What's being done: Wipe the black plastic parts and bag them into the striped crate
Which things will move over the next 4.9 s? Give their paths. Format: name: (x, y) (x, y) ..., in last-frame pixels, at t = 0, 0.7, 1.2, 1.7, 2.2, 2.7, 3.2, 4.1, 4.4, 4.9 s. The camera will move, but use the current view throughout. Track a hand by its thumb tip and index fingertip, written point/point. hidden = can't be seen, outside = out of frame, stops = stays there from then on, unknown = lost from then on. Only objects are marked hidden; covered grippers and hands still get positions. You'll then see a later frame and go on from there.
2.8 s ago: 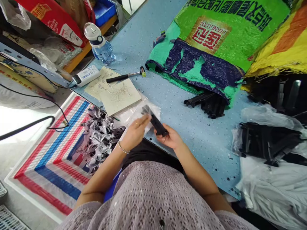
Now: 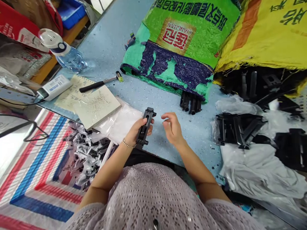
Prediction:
black plastic part: (145, 127) (158, 126) (173, 141) stops
black plastic part: (186, 100) (186, 97) (171, 107) (149, 122) (161, 131) (180, 141) stops
black plastic part: (195, 103) (195, 103) (195, 103) (195, 103) (177, 110) (143, 123) (153, 131) (166, 137) stops
black plastic part: hidden hidden hidden hidden hidden hidden hidden (143, 116) (146, 125) (151, 133)
left hand: (149, 119)/(153, 118) (160, 130)/(154, 116) unknown
right hand: (161, 125)/(160, 120) (179, 102)/(184, 97) (159, 117)/(158, 118) (157, 126)/(159, 131) (181, 118)/(181, 111) (153, 117)/(155, 121) (171, 96)/(170, 95) (155, 128)/(146, 124) (151, 110)/(153, 116) (171, 90)/(178, 86)

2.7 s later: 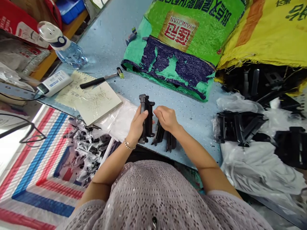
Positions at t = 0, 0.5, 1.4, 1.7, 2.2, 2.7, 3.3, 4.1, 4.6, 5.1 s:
black plastic part: (146, 118) (155, 127) (173, 136) stops
black plastic part: hidden hidden (146, 110) (148, 115) (151, 129) (165, 132) stops
black plastic part: hidden hidden hidden hidden hidden hidden (179, 96) (147, 112) (154, 128) (158, 127)
left hand: (148, 110)/(149, 109) (152, 121)/(152, 112) (153, 108)/(150, 106) (151, 111)/(149, 107) (150, 121)/(145, 113) (152, 122)/(148, 114) (158, 117)/(159, 114) (152, 107)/(152, 107) (154, 127)/(149, 114) (154, 122)/(150, 110)
right hand: (154, 114)/(156, 118) (173, 93)/(172, 92) (157, 125)/(148, 120) (153, 107)/(155, 112) (173, 87)/(180, 83) (185, 88)/(188, 77) (187, 100)/(185, 90) (156, 109)/(156, 118) (173, 78)/(173, 74) (157, 86)/(155, 76)

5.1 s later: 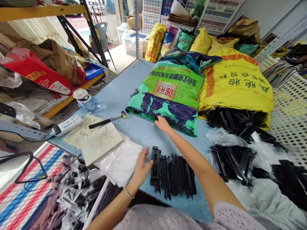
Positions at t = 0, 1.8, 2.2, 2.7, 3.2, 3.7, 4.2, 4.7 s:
black plastic part: (189, 177) (186, 163) (191, 161) (190, 164) stops
black plastic part: (179, 174) (179, 163) (183, 160) (180, 165) stops
black plastic part: (156, 167) (156, 167) (156, 167) (148, 160) (147, 162) (145, 158) (129, 152) (131, 166)
black plastic part: hidden (144, 129) (142, 129) (142, 130) (146, 122) stops
small clear plastic bag: hidden hidden hidden hidden hidden (128, 155) (122, 167) (124, 159)
left hand: (152, 159)/(148, 147) (148, 128)/(145, 122) (147, 127)/(143, 122) (146, 130)/(143, 123) (141, 138)/(139, 128) (131, 159)/(131, 162) (120, 161)/(123, 160) (118, 173)/(127, 160)
right hand: (153, 125)/(152, 118) (183, 166)/(181, 153) (186, 164)/(186, 151) (150, 185)/(147, 167) (160, 166)/(154, 160) (151, 148)/(146, 149) (131, 163)/(130, 163) (136, 173)/(132, 175)

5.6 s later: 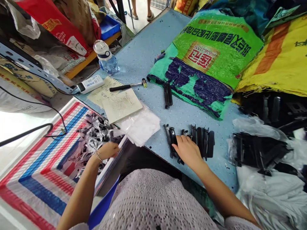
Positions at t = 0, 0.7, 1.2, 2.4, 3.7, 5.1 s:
black plastic part: (199, 140) (199, 140) (199, 140) (199, 140) (199, 140) (177, 137)
black plastic part: (184, 142) (184, 142) (184, 142) (175, 145) (155, 133) hidden
black plastic part: (172, 141) (154, 122) (153, 133) hidden hidden hidden
left hand: (125, 148)/(121, 154) (143, 125)/(141, 125) (144, 137)/(153, 127) (124, 151)/(121, 153) (136, 133)/(145, 122) (123, 155)/(119, 157)
right hand: (175, 145)/(178, 141) (156, 125)/(153, 126) (154, 134)/(148, 135) (181, 150)/(179, 147) (156, 137)/(152, 140) (188, 137)/(185, 131)

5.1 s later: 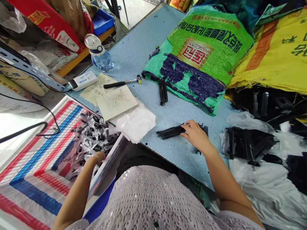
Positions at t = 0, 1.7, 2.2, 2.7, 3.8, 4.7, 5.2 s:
black plastic part: (203, 135) (203, 135) (203, 135) (183, 130) (162, 102) (163, 105) (154, 108)
black plastic part: (172, 132) (149, 124) (96, 153) hidden hidden hidden hidden
small clear plastic bag: (139, 123) (148, 122) (97, 153) hidden hidden hidden hidden
left hand: (119, 152)/(116, 154) (145, 145)/(157, 138) (102, 156)/(103, 154) unknown
right hand: (183, 132)/(180, 127) (150, 138)/(150, 132) (197, 134)/(185, 125) (190, 139)/(191, 132) (160, 115)/(156, 113) (164, 118)/(158, 117) (153, 116)/(149, 117)

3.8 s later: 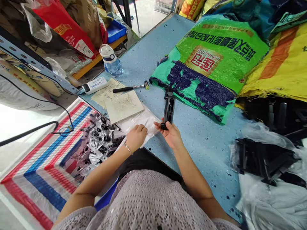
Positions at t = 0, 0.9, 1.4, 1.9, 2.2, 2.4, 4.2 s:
black plastic part: (168, 112) (169, 114) (159, 116) (156, 117) (153, 135) (151, 133) hidden
left hand: (146, 131)/(146, 130) (147, 128)/(143, 130) (145, 128)/(139, 127) (132, 126)/(137, 127) (133, 124)/(141, 115) (140, 137)/(152, 127) (123, 147)/(121, 150)
right hand: (165, 122)/(161, 120) (169, 125)/(163, 124) (158, 123)/(154, 123) (153, 127)/(151, 125) (156, 146)/(153, 137) (153, 141)/(155, 130) (169, 101)/(172, 98)

